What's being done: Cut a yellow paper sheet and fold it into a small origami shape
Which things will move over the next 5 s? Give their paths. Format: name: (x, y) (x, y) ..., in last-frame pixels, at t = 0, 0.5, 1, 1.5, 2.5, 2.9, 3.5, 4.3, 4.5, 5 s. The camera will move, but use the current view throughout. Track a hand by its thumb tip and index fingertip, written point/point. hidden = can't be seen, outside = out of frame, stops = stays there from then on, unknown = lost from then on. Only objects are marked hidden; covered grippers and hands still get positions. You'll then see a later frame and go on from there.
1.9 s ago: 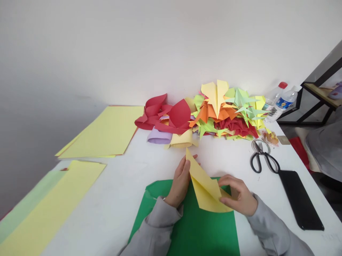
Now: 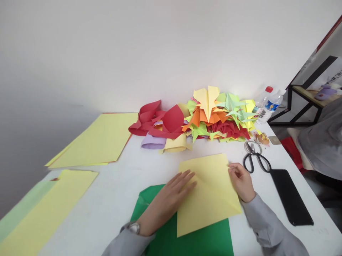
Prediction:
yellow square paper sheet: (207, 192) (205, 185) (198, 181) (200, 179) (196, 172) (197, 171) (199, 172) (202, 171) (201, 171) (200, 169)
left hand: (177, 190)/(197, 183) (180, 198)/(194, 190) (174, 193)/(188, 184) (171, 195)/(184, 187) (202, 182)/(207, 172) (203, 184)/(206, 173) (203, 183)/(203, 172) (202, 184)/(202, 172) (202, 184)/(202, 172) (197, 184)/(201, 172)
right hand: (228, 169)/(228, 167) (232, 170)/(225, 166) (222, 184)/(209, 185) (226, 182)/(215, 183) (219, 167)/(218, 162) (219, 167)/(219, 160) (219, 168)/(220, 164) (220, 169)/(221, 165) (220, 168)/(220, 164) (221, 167)/(220, 161)

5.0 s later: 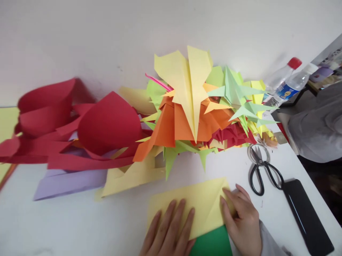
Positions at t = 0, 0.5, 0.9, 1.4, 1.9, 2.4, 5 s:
yellow square paper sheet: (190, 210) (190, 210) (190, 210) (193, 212) (198, 210) (198, 210) (191, 213)
left hand: (188, 234)/(192, 212) (189, 233)/(193, 211) (193, 238)/(194, 212) (201, 243)/(194, 211) (201, 251)/(193, 212) (197, 238)/(190, 211) (165, 230)/(159, 210)
right hand: (226, 202)/(222, 192) (226, 201)/(222, 191) (224, 201)/(223, 192) (218, 209)/(222, 194) (221, 211)/(224, 191) (221, 208)/(224, 191) unknown

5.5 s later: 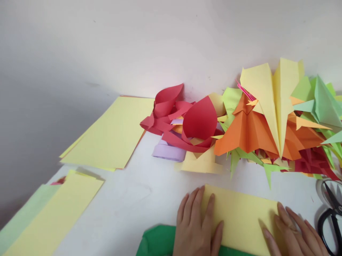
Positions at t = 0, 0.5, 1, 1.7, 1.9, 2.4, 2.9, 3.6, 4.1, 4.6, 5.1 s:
left hand: (215, 220)/(214, 198) (217, 221)/(214, 198) (220, 220)/(221, 198) (228, 226)/(231, 204) (233, 229)/(232, 204) (233, 228)/(233, 205) (232, 237)/(226, 210) (228, 231)/(220, 201) (226, 231)/(220, 201) (226, 229)/(221, 201) (225, 230)/(220, 205)

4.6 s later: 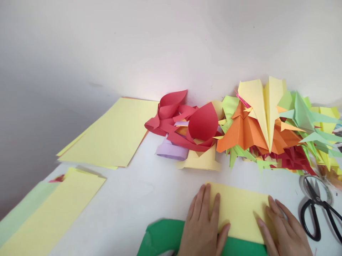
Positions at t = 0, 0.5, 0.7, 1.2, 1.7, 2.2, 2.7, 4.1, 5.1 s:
left hand: (224, 221)/(220, 195) (223, 221)/(219, 198) (223, 221)/(219, 197) (222, 220)/(219, 195) (224, 220)/(222, 194) (228, 224)/(228, 197) (229, 227)/(244, 213) (235, 235)/(244, 215) (238, 234)/(239, 204)
right hand: (260, 227)/(265, 209) (261, 228)/(265, 209) (261, 230)/(265, 209) (261, 229)/(265, 210) (259, 224)/(264, 210) (263, 218)/(265, 213) (262, 220)/(266, 205) (242, 225)/(265, 200) (244, 225)/(260, 198)

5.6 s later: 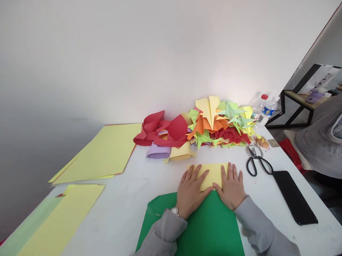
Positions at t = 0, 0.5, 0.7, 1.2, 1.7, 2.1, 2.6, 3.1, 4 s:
left hand: (211, 187)/(208, 171) (210, 186)/(208, 170) (210, 187)/(208, 171) (210, 188)/(207, 171) (206, 188)/(207, 173) (198, 191)/(203, 175) (196, 187)/(201, 176) (200, 190)/(202, 172) (192, 194)/(198, 176)

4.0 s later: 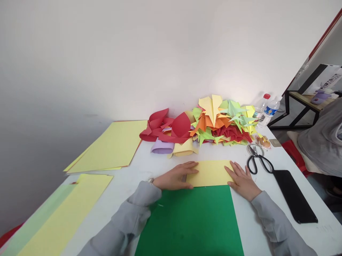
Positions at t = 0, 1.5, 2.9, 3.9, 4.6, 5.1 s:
yellow square paper sheet: (211, 174) (210, 175) (209, 174) (210, 173) (206, 173) (202, 171)
left hand: (193, 188)/(199, 172) (208, 187)/(203, 172) (204, 182)/(200, 166) (212, 191)/(217, 178) (202, 184)/(208, 181) (197, 182)/(205, 179)
right hand: (228, 180)/(225, 167) (227, 182)/(223, 166) (224, 179)/(223, 168) (212, 187)/(213, 171) (210, 182)/(206, 180) (215, 180)/(209, 177)

